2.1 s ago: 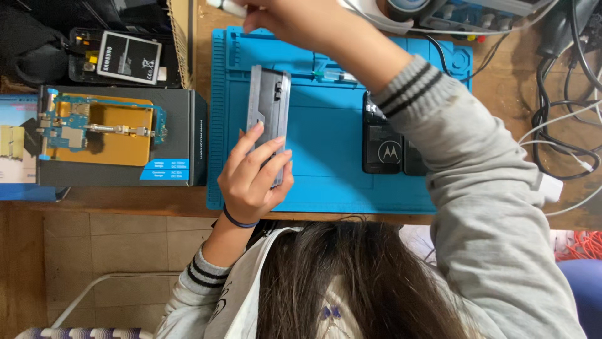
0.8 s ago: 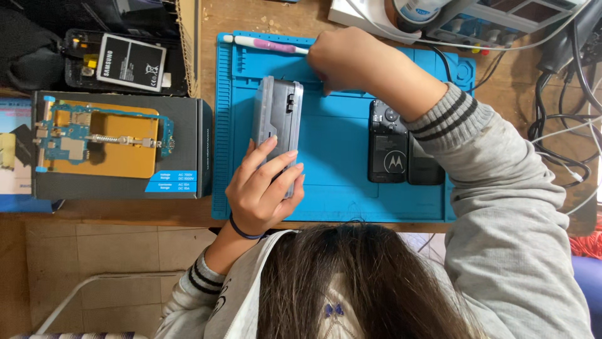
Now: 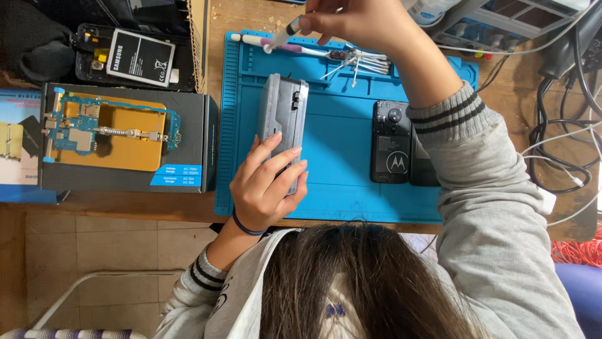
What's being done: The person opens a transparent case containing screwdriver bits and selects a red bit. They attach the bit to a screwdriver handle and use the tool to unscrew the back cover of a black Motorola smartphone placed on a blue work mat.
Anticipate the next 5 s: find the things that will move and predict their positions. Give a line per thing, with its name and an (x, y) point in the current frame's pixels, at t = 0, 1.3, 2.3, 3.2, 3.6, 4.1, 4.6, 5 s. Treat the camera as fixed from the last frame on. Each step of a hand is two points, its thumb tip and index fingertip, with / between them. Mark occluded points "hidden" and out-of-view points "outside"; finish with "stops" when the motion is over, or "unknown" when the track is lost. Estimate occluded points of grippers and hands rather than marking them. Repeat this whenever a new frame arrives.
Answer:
plastic syringe: (285, 34) (278, 63) stops
bunch of cotton swabs: (362, 62) (330, 73) (329, 70) (353, 79) (367, 66) (373, 57) (371, 57) (369, 58)
right hand: (305, 25)/(306, 19) (341, 60)/(334, 58) (339, 83)/(329, 65) (338, 64)/(342, 56) (368, 76)/(358, 63) (369, 45)/(379, 40) (377, 42)/(378, 37) (379, 74)/(372, 38)

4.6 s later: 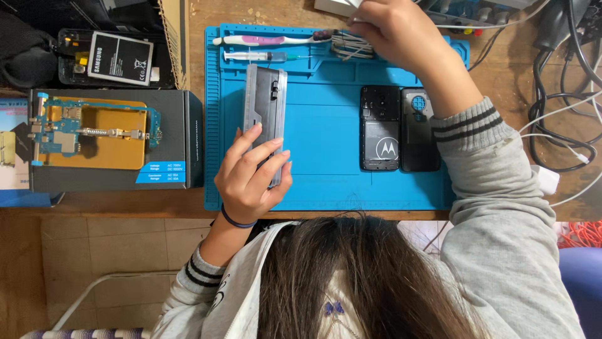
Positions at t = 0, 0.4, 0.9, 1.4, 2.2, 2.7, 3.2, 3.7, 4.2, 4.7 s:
right hand: (356, 27)/(357, 21) (363, 61)/(352, 24) (354, 47)/(354, 33) (357, 44)/(358, 42) (364, 37)/(362, 37) (369, 32)/(372, 26) (370, 30)/(376, 24) (372, 22)/(381, 18) (374, 20)/(378, 17) (375, 20)/(373, 26)

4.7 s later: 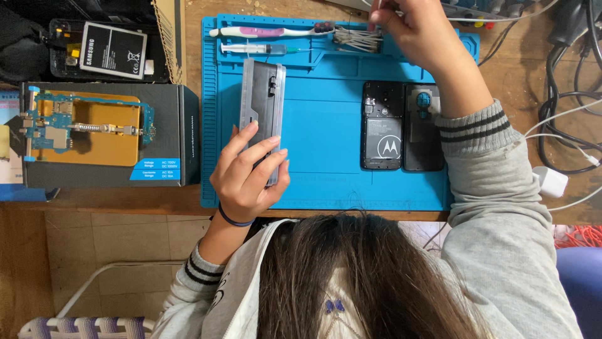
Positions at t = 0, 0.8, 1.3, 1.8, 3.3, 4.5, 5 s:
left hand: (281, 157)/(284, 155) (281, 157)/(284, 155) (281, 156)/(284, 154) (282, 157)/(285, 155) (281, 157)/(284, 155) (282, 157)/(285, 153) (286, 180)/(277, 148)
right hand: (377, 11)/(376, 17) (375, 11)/(385, 14) (388, 2)/(380, 15) (383, 6)/(373, 10) (377, 34)/(381, 27) (407, 96)/(415, 70) (338, 193)/(338, 157)

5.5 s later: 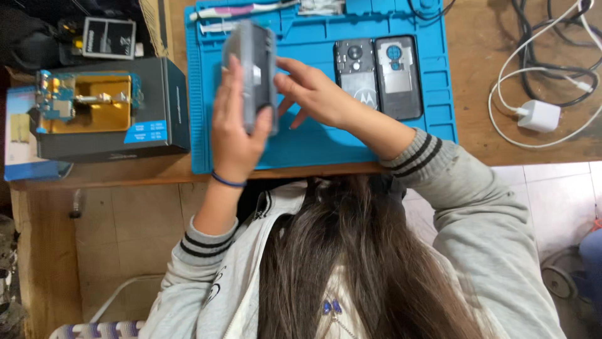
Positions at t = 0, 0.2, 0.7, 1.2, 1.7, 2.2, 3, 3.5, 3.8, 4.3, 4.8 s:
clear-lidded screwdriver kit case: (250, 77) (257, 83) (272, 88) (272, 88) (270, 86) (273, 85) (267, 66) (266, 66) (269, 73) (258, 60) (264, 66)
left hand: (267, 107)/(239, 67) (289, 113)/(264, 69) (317, 137)/(267, 67) (298, 145)/(248, 80) (258, 149)/(251, 81) (262, 144)/(249, 81) (258, 133)/(200, 59) (213, 122)/(195, 75) (219, 134)/(202, 88) (221, 127)/(199, 70) (214, 138)/(191, 73)
right hand: (275, 80)/(264, 60) (285, 76)/(278, 78) (286, 90)/(309, 93) (285, 90)/(300, 97) (286, 89)/(301, 96) (292, 91)/(310, 95) (284, 101)/(269, 94) (287, 88)/(281, 86) (284, 74)/(279, 75) (274, 78)/(280, 80) (329, 50)/(327, 54)

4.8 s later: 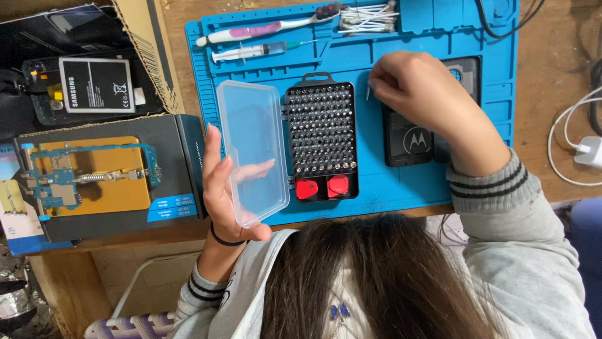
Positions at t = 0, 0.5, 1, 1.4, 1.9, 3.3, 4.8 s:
clear-lidded screwdriver kit case: (318, 142) (323, 146) (330, 144) (328, 143) (319, 146) (319, 138) (296, 147)
left hand: (266, 240)/(228, 160) (290, 236)/(246, 157) (370, 231)/(368, 146) (360, 200)/(373, 148) (359, 206)/(351, 164) (306, 163)/(281, 120) (259, 183)/(221, 169)
right hand: (381, 85)/(377, 87) (395, 55)/(401, 59) (389, 67)/(393, 64) (371, 86)/(396, 97) (363, 96)/(386, 102) (344, 128)/(359, 148) (283, 209)/(281, 202)

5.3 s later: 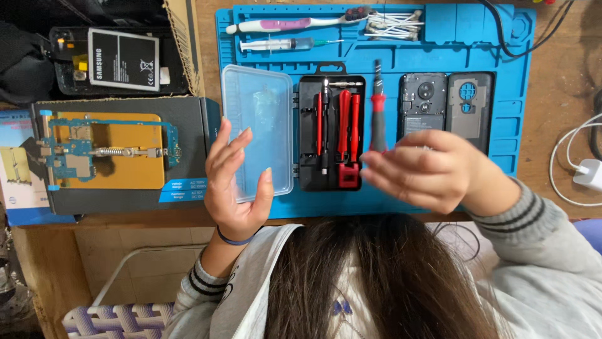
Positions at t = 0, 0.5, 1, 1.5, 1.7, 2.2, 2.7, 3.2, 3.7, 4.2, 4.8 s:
clear-lidded screwdriver kit case: (326, 133) (331, 132) (338, 133) (338, 129) (336, 128) stops
red and black screwdriver handle: (378, 111) (386, 120) stops
left hand: (269, 168)/(244, 151) (271, 178)/(226, 151) (292, 199)/(275, 154) (294, 221)/(299, 183) (287, 220)/(295, 183) (284, 207)/(295, 180) (284, 201)/(294, 180) (284, 198)/(295, 181) (298, 209)/(297, 184) stops
right hand: (378, 174)/(362, 175) (390, 175)/(385, 170) (356, 200)/(360, 180) (355, 201)/(344, 172) (353, 208)/(332, 166) (347, 199)/(326, 165) (347, 197)/(326, 165) (353, 213)/(328, 164) (353, 206)/(328, 167) (355, 189)/(351, 182) (352, 205)/(349, 174)

